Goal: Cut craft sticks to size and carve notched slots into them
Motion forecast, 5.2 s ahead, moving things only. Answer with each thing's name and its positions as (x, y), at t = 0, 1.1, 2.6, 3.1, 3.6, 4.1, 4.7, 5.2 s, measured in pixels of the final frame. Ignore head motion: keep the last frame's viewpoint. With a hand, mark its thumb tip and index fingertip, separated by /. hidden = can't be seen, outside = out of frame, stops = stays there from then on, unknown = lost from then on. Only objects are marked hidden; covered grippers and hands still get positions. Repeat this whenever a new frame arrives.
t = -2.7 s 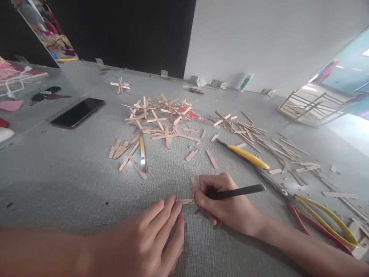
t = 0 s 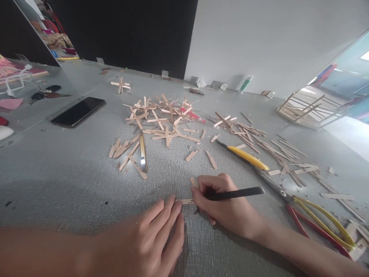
right hand: (190, 191)/(212, 203) (188, 190)/(208, 203) (189, 191)/(208, 204) (189, 191)/(209, 203) (185, 192)/(204, 203) (188, 193)/(208, 204) (185, 192)/(204, 205) (189, 191)/(208, 203)

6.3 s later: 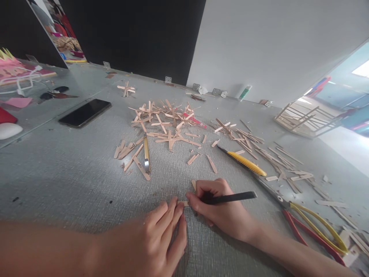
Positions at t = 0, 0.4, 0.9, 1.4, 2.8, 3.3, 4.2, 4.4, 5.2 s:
black pen: (227, 199) (231, 191) (227, 197) (232, 192) (190, 168) (179, 167) stops
large yellow utility knife: (243, 162) (243, 162) (243, 162) (243, 162) (243, 162) (243, 162) (257, 159) (244, 155) (259, 199)
right hand: (188, 196)/(207, 209) (188, 194)/(207, 204) (186, 195)/(205, 207) (188, 190)/(205, 203) (211, 182)/(208, 152) (219, 173)/(209, 163) (249, 157)/(257, 143) (230, 158)/(240, 147) (204, 183)/(208, 198)

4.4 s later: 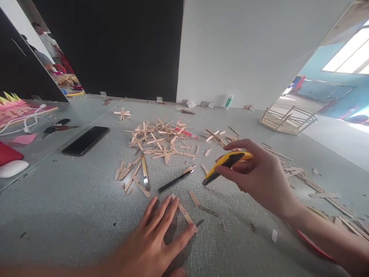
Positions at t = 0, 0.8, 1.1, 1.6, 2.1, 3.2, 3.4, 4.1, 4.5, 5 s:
large yellow utility knife: (227, 162) (247, 201) (246, 209) (242, 216) (250, 213) (249, 212) (246, 212) (243, 214) (241, 216) (244, 227)
marked wooden craft stick: (185, 214) (191, 220) (188, 216) (188, 218) (191, 232) (195, 220) (195, 219) (196, 219) (193, 215) (192, 215)
left hand: (182, 266)/(195, 227) (183, 273)/(202, 240) outside/(200, 232) outside/(199, 229) (182, 272)/(190, 272) (162, 252)/(199, 232) (178, 272)/(201, 229) (180, 276)/(201, 229) (176, 265)/(199, 224) (185, 270)/(197, 225)
right hand: (216, 166)/(224, 155) (199, 193)/(205, 207) (193, 206)/(204, 219) (191, 206)/(201, 218) (196, 199)/(207, 213) (198, 198)/(208, 213) (195, 201)/(207, 215) (194, 204)/(206, 218) (190, 202)/(204, 217) (190, 205)/(204, 226)

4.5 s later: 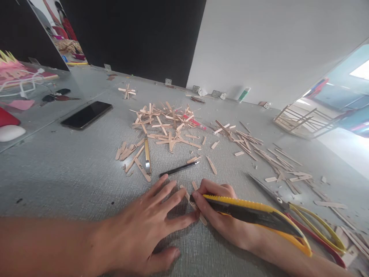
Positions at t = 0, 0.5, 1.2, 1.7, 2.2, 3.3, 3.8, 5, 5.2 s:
large yellow utility knife: (249, 214) (252, 226) (255, 228) (255, 223) (253, 214) (254, 233) (254, 211) (254, 228) (256, 223)
left hand: (172, 248)/(199, 214) (181, 254)/(197, 215) (181, 255)/(197, 216) (180, 254)/(198, 215) (180, 255)/(198, 215) (180, 250)/(186, 204) (179, 247)/(185, 207) (180, 244)/(186, 206) (179, 243)/(186, 206)
right hand: (193, 192)/(205, 208) (194, 195)/(206, 217) (194, 199)/(208, 217) (197, 196)/(211, 218) (194, 193)/(207, 213) (193, 199)/(208, 216) (197, 194)/(211, 215) (194, 197)/(207, 216) (195, 198)/(209, 218)

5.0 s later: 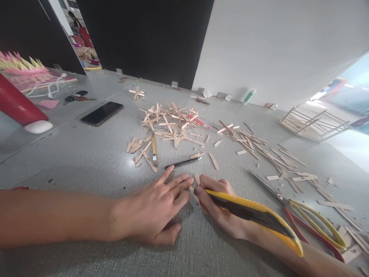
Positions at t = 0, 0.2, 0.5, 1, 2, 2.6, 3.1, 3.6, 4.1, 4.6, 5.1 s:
large yellow utility knife: (249, 212) (251, 208) (255, 198) (253, 199) hidden (238, 215) (223, 219) (230, 217) (232, 216) (261, 200) (255, 200)
marked wooden craft stick: (195, 196) (195, 196) (197, 198) (193, 194) (201, 211) (197, 213) (191, 189) (195, 182) (187, 202) (185, 207) (188, 218)
left hand: (182, 227)/(189, 196) (182, 226)/(189, 196) (182, 229)/(187, 199) (175, 206)/(186, 208) (179, 252)/(195, 231) (179, 201)/(178, 209) (172, 185)/(177, 191) (171, 179)/(175, 186) (172, 191)/(164, 205) (174, 225)/(169, 242) (178, 231)/(171, 229)
right hand: (195, 186)/(207, 203) (197, 187)/(209, 205) (200, 182)/(211, 201) (206, 176)/(209, 184) unknown

